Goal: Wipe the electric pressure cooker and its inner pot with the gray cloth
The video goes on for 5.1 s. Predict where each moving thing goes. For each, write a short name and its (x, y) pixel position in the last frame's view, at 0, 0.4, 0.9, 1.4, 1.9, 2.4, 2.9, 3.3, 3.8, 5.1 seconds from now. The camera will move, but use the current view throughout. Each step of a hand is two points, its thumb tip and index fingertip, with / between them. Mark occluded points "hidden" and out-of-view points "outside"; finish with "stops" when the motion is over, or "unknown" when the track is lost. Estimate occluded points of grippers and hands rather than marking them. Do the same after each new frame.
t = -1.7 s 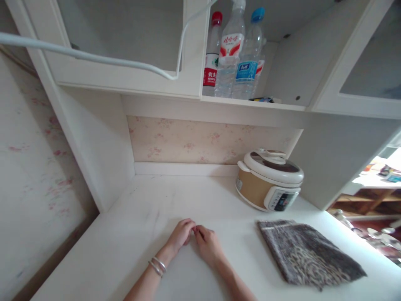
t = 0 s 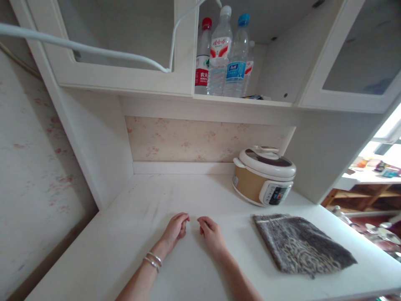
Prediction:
gold and white pressure cooker body: (263, 184) (263, 184) (263, 184) (263, 184) (263, 184) (263, 184) (263, 184) (264, 185) (254, 184) (157, 182)
white and brown cooker lid: (268, 161) (268, 161) (268, 161) (268, 161) (268, 161) (268, 161) (268, 161) (268, 162) (258, 161) (155, 157)
left hand: (189, 215)/(188, 221) (189, 215)/(188, 221) (189, 215)/(189, 221) (189, 215)/(189, 221) (189, 215)/(189, 221) (199, 218)/(200, 224) (236, 178)/(240, 168) (240, 167)/(243, 163) (227, 166)/(230, 164) (125, 167)/(126, 164)
right hand: (200, 219)/(196, 223) (200, 219)/(196, 223) (199, 220)/(196, 224) (199, 220)/(196, 224) (199, 221)/(195, 225) (201, 227)/(200, 230) (220, 211)/(221, 215) (215, 210)/(213, 213) (218, 211)/(215, 216) (209, 221)/(206, 227)

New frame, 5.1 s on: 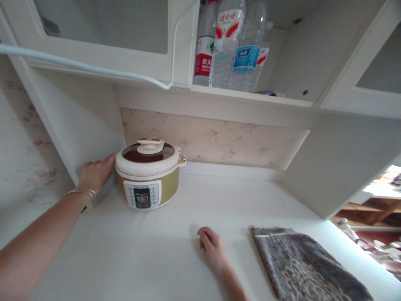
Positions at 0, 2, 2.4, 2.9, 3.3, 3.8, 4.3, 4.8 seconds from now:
gray patterned cloth: (304, 268) (247, 248) (136, 252) (109, 254) stops
left hand: (112, 165)/(115, 161) (141, 260)/(144, 256) (141, 290)/(149, 280) (166, 255)/(169, 258) (190, 217)/(192, 219) (189, 220)/(191, 221) (191, 222)/(195, 227) (191, 223)/(195, 229)
right hand: (201, 231)/(197, 237) (241, 241)/(240, 236) (142, 249)/(138, 252) (183, 220)/(180, 219) (194, 216)/(190, 218) (191, 218)/(187, 216) (191, 216)/(189, 226) (196, 216)/(194, 213)

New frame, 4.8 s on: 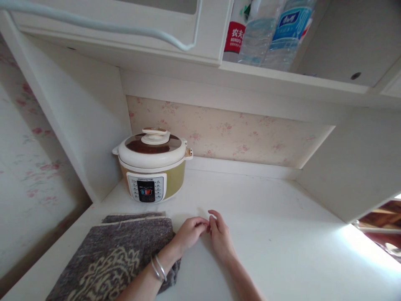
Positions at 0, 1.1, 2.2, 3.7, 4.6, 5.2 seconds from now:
left hand: (208, 225)/(212, 232) (207, 226)/(212, 230) (207, 226)/(212, 231) (206, 227)/(210, 231) (108, 172)/(108, 170) (127, 142)/(136, 143)
right hand: (211, 217)/(208, 213) (210, 218)/(205, 217) (209, 219)/(204, 220) (209, 220)/(203, 222) (210, 219)/(204, 220) (204, 219)/(198, 223)

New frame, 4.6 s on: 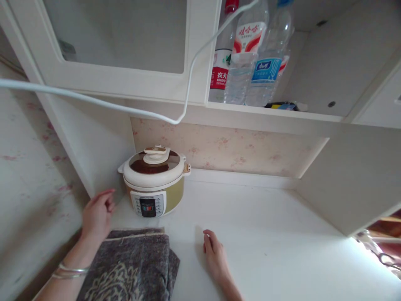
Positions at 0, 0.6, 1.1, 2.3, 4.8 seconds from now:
gold and white pressure cooker body: (155, 191) (156, 191) hidden (231, 203) (231, 204)
white and brown cooker lid: (154, 165) (155, 165) hidden (236, 178) (294, 216)
left hand: (115, 193)/(115, 191) (131, 163)/(139, 162) unknown
right hand: (207, 234)/(202, 234) (201, 234)/(196, 238) (196, 234)/(195, 245) (230, 163)/(232, 156) (293, 222)/(294, 218)

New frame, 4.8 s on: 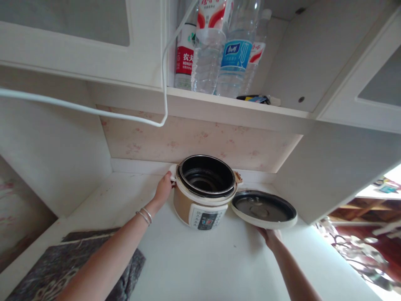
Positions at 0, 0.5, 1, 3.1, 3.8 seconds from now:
gold inner pot with black lining: (206, 176) (206, 176) (206, 176) hidden (125, 192)
left hand: (171, 172)/(176, 177) (173, 168)/(171, 168) (186, 166)/(184, 165) unknown

